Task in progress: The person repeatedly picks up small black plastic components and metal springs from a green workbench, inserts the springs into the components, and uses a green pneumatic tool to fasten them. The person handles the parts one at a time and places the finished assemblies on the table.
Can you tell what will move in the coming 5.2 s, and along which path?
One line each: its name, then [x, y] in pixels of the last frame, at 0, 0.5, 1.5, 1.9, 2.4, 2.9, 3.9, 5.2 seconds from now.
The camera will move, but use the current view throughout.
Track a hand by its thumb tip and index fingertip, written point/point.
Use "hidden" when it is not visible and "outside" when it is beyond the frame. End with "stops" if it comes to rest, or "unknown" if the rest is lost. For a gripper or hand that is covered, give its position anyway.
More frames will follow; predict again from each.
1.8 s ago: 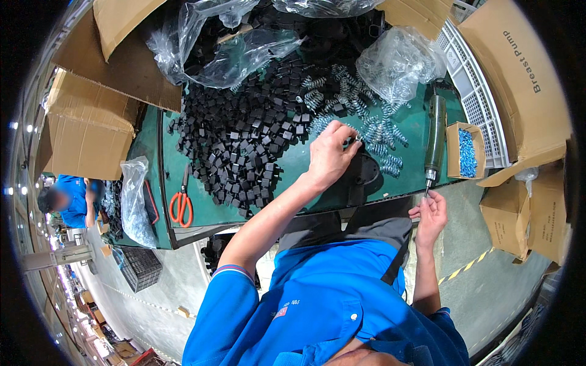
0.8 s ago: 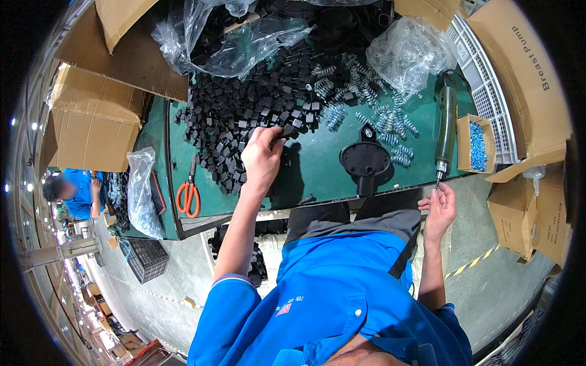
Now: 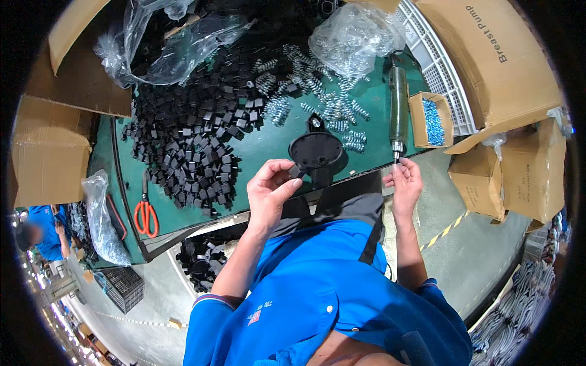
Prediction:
green powered screwdriver: [398, 105] [398, 105] [398, 105] [398, 105] [398, 105] [398, 105] [398, 104] [453, 127]
round black plastic housing: [316, 151] [316, 151] [322, 162] [322, 191] [319, 200] [307, 166] [304, 165] [302, 163]
small black plastic button: [296, 171] [326, 166] [321, 126] [324, 156] [333, 167] hidden hidden hidden
small blue screw: [396, 166] [395, 172] [395, 172] [395, 172] [395, 172] [395, 172] [389, 180] [375, 162]
left hand: [299, 182]/[293, 166] [323, 174]/[319, 155] [289, 136]/[312, 133] [301, 169]/[318, 151] [312, 169]/[321, 151] [320, 166]/[321, 139] [324, 174]/[318, 159] [322, 171]/[321, 150]
right hand: [398, 166]/[404, 158] [334, 157]/[333, 150] [323, 135]/[324, 118] [323, 165]/[326, 146] [330, 174]/[335, 161] [334, 166]/[331, 153] [389, 103]/[405, 97] [435, 133]/[435, 85]

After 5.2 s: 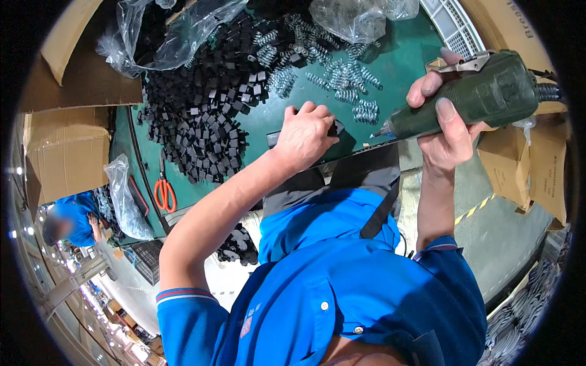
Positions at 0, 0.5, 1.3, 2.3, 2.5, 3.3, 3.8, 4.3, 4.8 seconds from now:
green powered screwdriver: [467, 99] [462, 100] [473, 111] [410, 78] stops
round black plastic housing: [311, 135] [317, 135] [326, 137] [332, 142] [334, 141] [332, 146] [335, 146] [331, 143] [327, 143]
small blue screw: [373, 136] [372, 133] [393, 133] hidden hidden hidden hidden hidden hidden
left hand: [332, 142]/[330, 121] [342, 141]/[340, 121] [347, 148]/[351, 124] [354, 155]/[358, 124] [356, 155]/[360, 124] [354, 152]/[349, 122] [352, 148]/[345, 123] [349, 149]/[348, 118] [342, 145]/[343, 116]
right hand: [444, 104]/[445, 47] [439, 107]/[445, 53] [446, 116]/[458, 70] [397, 126]/[406, 98] [372, 159]/[368, 133] [361, 145]/[357, 131] [361, 144]/[355, 130] [362, 140]/[357, 128] [357, 134]/[358, 132]

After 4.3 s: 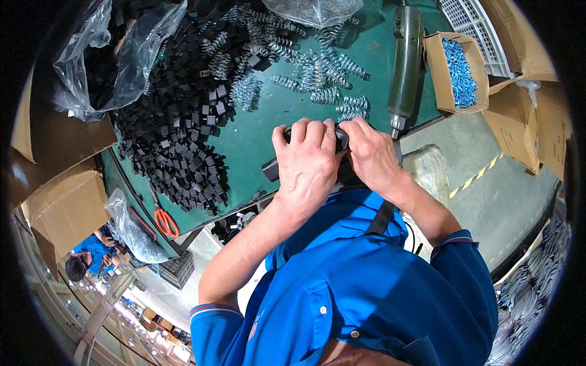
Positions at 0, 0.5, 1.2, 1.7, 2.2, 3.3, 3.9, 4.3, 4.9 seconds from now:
green powered screwdriver: [406, 64] [406, 64] [406, 64] [405, 57] [463, 77] [434, 81] [440, 82] [430, 81] [410, 84]
round black plastic housing: [316, 151] [311, 151] [306, 151] [303, 141] stops
small blue screw: hidden hidden [386, 153] [387, 151] [354, 196] hidden hidden hidden hidden
left hand: [338, 154]/[331, 120] [329, 151]/[324, 119] [334, 149]/[329, 122] [333, 142]/[325, 120] [337, 139]/[329, 114] [341, 139]/[329, 117] [339, 139]/[328, 119] [339, 138]/[329, 119] [334, 135]/[329, 123]
right hand: [352, 140]/[344, 128] [345, 133]/[346, 131] [379, 76]/[420, 55] [383, 65]/[421, 54] [429, 75]/[425, 33] [358, 91]/[362, 76] [355, 104]/[372, 31] [347, 105]/[361, 41] [329, 124]/[335, 72]

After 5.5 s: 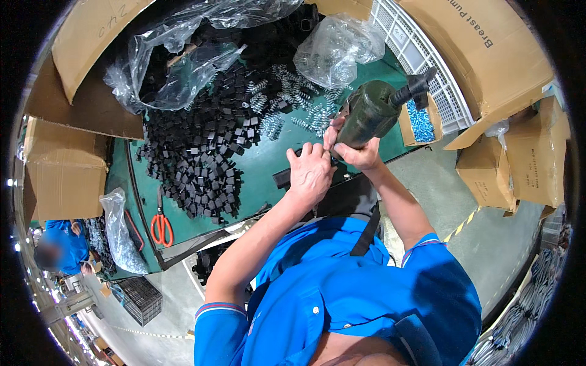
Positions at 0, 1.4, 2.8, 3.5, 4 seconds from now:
round black plastic housing: [309, 168] [283, 225] hidden hidden hidden
round black plastic housing: hidden hidden hidden [268, 192] [285, 186]
left hand: [332, 169]/[323, 157] [293, 209]/[285, 210] [262, 58]/[244, 51] [276, 178]/[275, 168] [296, 128]/[298, 119]
right hand: [335, 147]/[332, 122] [279, 189]/[292, 208] [416, 116]/[418, 116] [393, 179]/[392, 176] [382, 180]/[383, 176]

